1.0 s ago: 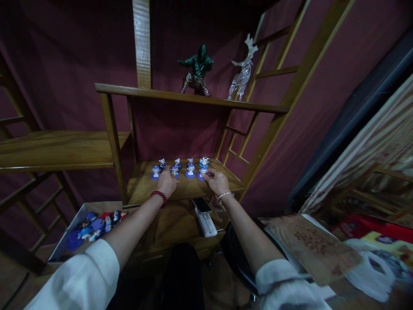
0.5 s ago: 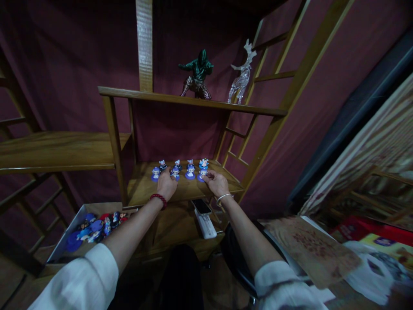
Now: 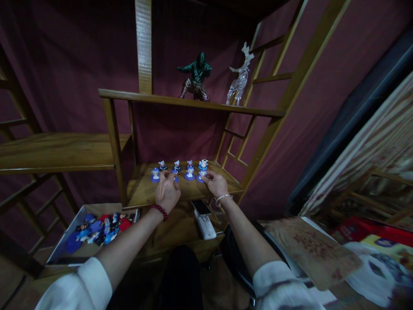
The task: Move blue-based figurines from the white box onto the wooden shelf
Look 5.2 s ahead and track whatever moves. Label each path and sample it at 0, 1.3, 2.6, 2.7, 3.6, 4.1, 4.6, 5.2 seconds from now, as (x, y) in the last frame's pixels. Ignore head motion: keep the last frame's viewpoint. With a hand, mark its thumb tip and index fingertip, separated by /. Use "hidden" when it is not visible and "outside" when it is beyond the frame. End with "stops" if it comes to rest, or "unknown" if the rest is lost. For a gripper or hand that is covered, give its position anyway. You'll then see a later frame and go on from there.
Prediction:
left hand: (174, 183)/(177, 176) (176, 184)/(180, 180) (189, 187)/(193, 184) (189, 187)/(192, 183) (164, 182)/(166, 174) (158, 177)/(152, 168) (158, 176)/(155, 169) (156, 177)/(156, 169)
right hand: (202, 177)/(203, 175) (203, 177)/(203, 174) (202, 173)/(202, 170) (202, 174)/(202, 170) (211, 171)/(211, 166) (184, 172)/(182, 165) (174, 173)/(173, 165) (173, 173)/(171, 167)

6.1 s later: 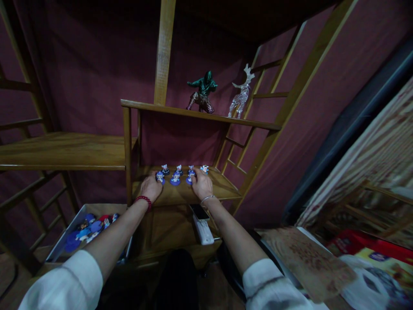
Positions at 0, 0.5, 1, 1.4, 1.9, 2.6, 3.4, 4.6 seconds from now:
left hand: (159, 180)/(159, 173) (160, 180)/(159, 173) (159, 180)/(159, 173) (159, 180)/(158, 173) (159, 180)/(159, 173) (158, 181)/(158, 173) (149, 211)/(159, 207) (102, 259)/(109, 251)
right hand: (194, 176)/(192, 169) (191, 177)/(190, 168) (196, 175)/(197, 166) (205, 178)/(207, 170) (201, 178)/(202, 173) (205, 176)/(206, 171) (186, 209)/(184, 204) (117, 246)/(110, 245)

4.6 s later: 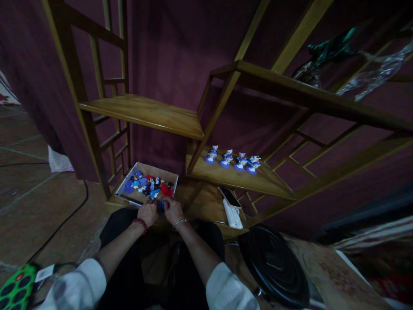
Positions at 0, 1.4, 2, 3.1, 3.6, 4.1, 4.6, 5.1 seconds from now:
small white-headed figurine: hidden hidden hidden hidden (152, 181) (150, 186) (148, 188) (155, 189)
left hand: (155, 208)/(159, 205) (150, 197)/(153, 196) (148, 194)/(149, 192) (145, 192)/(148, 189) unknown
right hand: (166, 203)/(161, 200) (160, 201)/(157, 200) (160, 199)/(156, 196) (154, 201)/(153, 198) (154, 191)/(151, 183) (151, 195)/(147, 190) (154, 199)/(146, 195) (157, 191)/(158, 187)

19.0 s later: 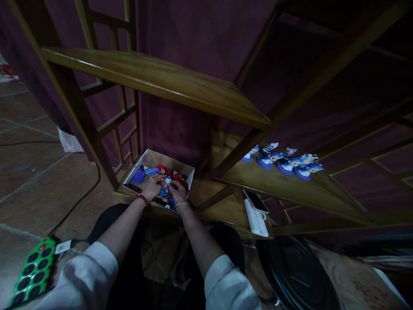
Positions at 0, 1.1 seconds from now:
left hand: (166, 184)/(169, 178) (148, 177)/(144, 173)

